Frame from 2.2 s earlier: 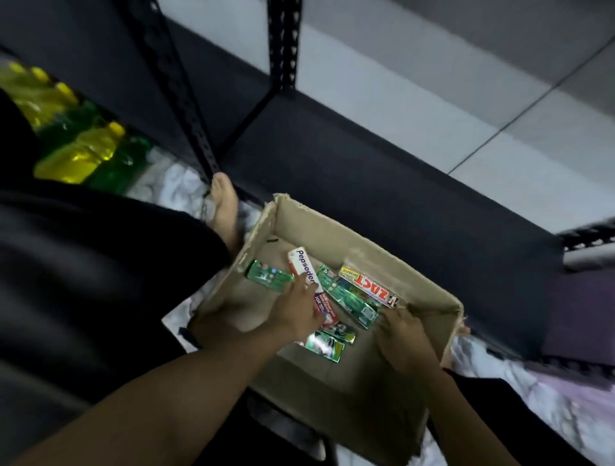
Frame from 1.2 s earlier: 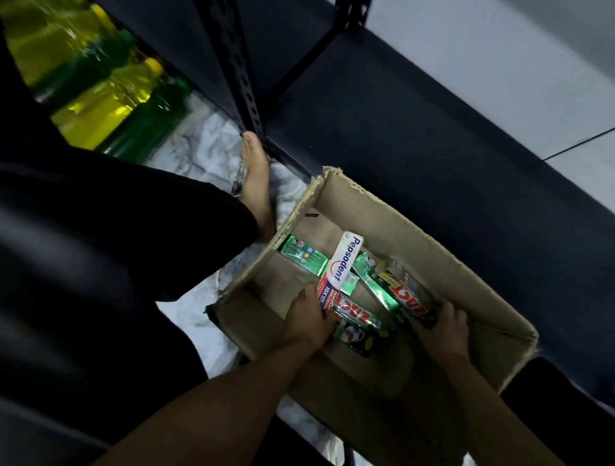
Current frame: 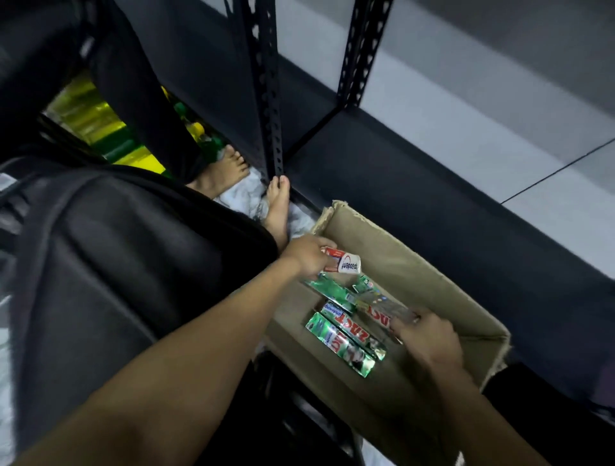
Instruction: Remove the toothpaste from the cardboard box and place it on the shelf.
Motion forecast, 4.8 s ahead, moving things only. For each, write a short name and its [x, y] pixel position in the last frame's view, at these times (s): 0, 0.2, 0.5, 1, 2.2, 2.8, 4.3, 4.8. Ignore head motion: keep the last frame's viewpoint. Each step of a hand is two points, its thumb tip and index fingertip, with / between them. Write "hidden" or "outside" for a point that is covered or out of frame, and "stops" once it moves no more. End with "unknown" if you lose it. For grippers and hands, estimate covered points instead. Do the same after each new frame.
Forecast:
red and white Pepsodent toothpaste box: [338, 260] [346, 230] [373, 150] hidden outside stops
black Zact Smokers toothpaste box: [386, 313] [399, 303] [444, 265] hidden hidden outside hidden hidden
left hand: [338, 264]/[340, 249] [342, 225]/[350, 211] [361, 140]/[378, 114] unknown
right hand: [392, 319]/[407, 318] [395, 316]/[411, 299] [436, 299]/[464, 241] unknown

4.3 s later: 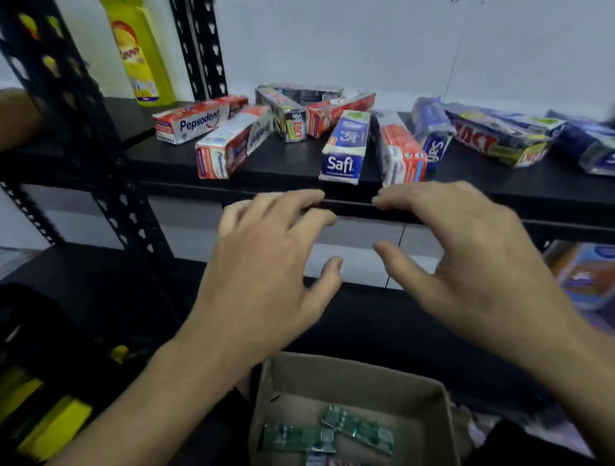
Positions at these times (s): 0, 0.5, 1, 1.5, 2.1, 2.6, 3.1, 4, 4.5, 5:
green Zact Whitening toothpaste box: [299, 439] [299, 439] [299, 439] [307, 447] [310, 463] outside [310, 449] [405, 269] [606, 102] [603, 161]
green Zact Whitening toothpaste box: [357, 429] [357, 429] [357, 429] [350, 425] [351, 436] [361, 442] [387, 425] outside outside outside
left hand: [337, 260]/[331, 220] [338, 432]/[330, 408] outside/[311, 447] [297, 459]/[289, 437] outside [314, 461]/[299, 464] [313, 451]/[313, 430] [392, 303]/[418, 248] [572, 147]/[607, 96] [597, 168]/[585, 148]
right hand: [384, 246]/[378, 205] [381, 435]/[375, 406] outside [370, 450]/[373, 425] outside/[379, 447] [374, 456]/[380, 444] [401, 430]/[401, 408] outside outside outside

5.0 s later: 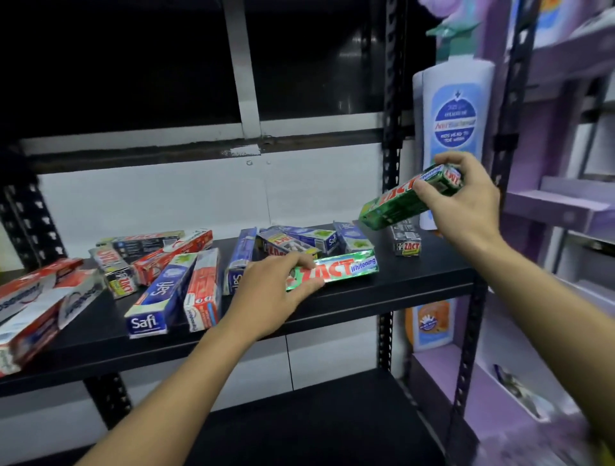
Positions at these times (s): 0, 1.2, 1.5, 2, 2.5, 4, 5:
green Zact Whitening toothpaste box: [410, 197] [368, 226] stops
left hand: [321, 280]/[315, 267] [315, 280]/[309, 258] [308, 332]/[303, 304] outside outside outside outside
right hand: [418, 180]/[434, 160] [374, 250]/[369, 223] [359, 336]/[351, 302] outside outside outside outside

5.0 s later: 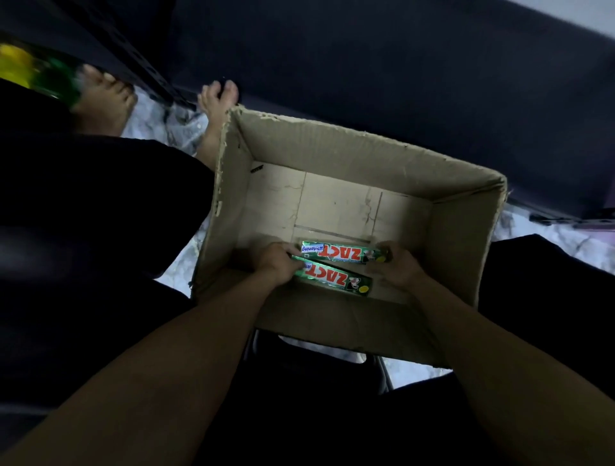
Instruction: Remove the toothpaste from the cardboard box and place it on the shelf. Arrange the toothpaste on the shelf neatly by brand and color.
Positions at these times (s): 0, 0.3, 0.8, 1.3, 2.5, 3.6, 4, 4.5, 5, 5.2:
green Zact Whitening toothpaste box: [344, 253] [339, 257] [340, 257] [371, 229] hidden hidden hidden hidden hidden hidden
left hand: [304, 263]/[299, 254] [303, 259]/[295, 258] [305, 271]/[302, 271] [331, 273]/[332, 243] unknown
right hand: [365, 266]/[376, 247] [367, 254]/[377, 256] [365, 273]/[365, 251] [397, 262]/[400, 236] unknown

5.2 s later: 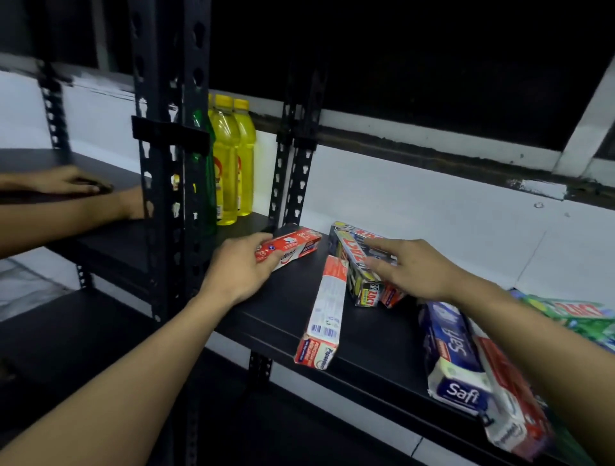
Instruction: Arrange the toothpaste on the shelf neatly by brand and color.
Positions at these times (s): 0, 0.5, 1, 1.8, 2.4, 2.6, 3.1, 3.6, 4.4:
black Zact Smokers toothpaste box: [360, 237] [360, 237] [360, 237] [367, 243] [333, 241] [332, 245] [330, 242] [329, 240] [327, 238]
red and white Pepsodent toothpaste box: [283, 248] [283, 249] [285, 275] [299, 304] stops
black Zact Smokers toothpaste box: [357, 267] [363, 284] [380, 315] [390, 316] stops
left hand: [282, 250]/[271, 234] [280, 251]/[273, 234] [288, 273]/[284, 257] [292, 254]/[286, 244] [301, 222]/[293, 216] [301, 224]/[293, 218] [296, 228]/[286, 229] [279, 234]/[289, 222] [280, 240]/[289, 218]
right hand: [367, 258]/[364, 238] [363, 280]/[352, 269] [386, 319]/[373, 289] [383, 250]/[386, 247] [343, 245]/[345, 234] [349, 239]/[346, 226] [351, 249]/[368, 236] [361, 253]/[367, 249] [362, 251]/[362, 244]

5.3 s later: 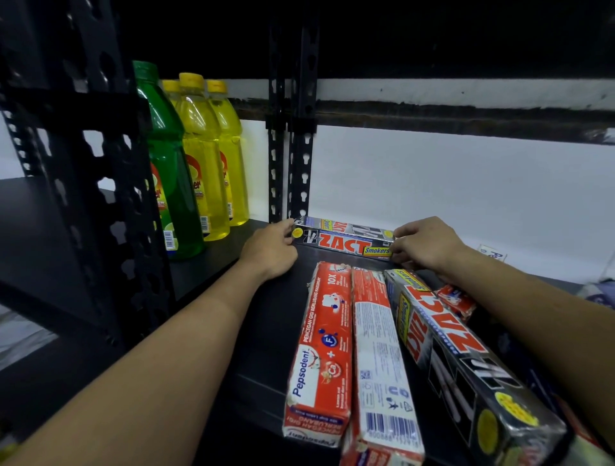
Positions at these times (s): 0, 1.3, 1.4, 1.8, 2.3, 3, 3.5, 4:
red and white Pepsodent toothpaste box: [381, 357] [380, 366] [385, 367] [471, 394] [477, 395] stops
red and white Pepsodent toothpaste box: [322, 351] [340, 347] [343, 347] [413, 372] [411, 384] stops
black Zact Smokers toothpaste box: [463, 356] [507, 335] [522, 321] [541, 283] [449, 251] [347, 254] [344, 254] [339, 255]
left hand: [287, 254]/[292, 217] outside/[400, 354] outside/[410, 359] outside/[515, 393] [318, 293]/[304, 276] [305, 249]/[291, 232] [293, 243]/[286, 237] [285, 246]/[283, 239]
right hand: [395, 250]/[390, 249] [567, 344]/[542, 280] [605, 330]/[576, 268] outside [513, 219]/[526, 212] [393, 244]/[409, 267] [397, 251]/[406, 263] [407, 250]/[405, 271]

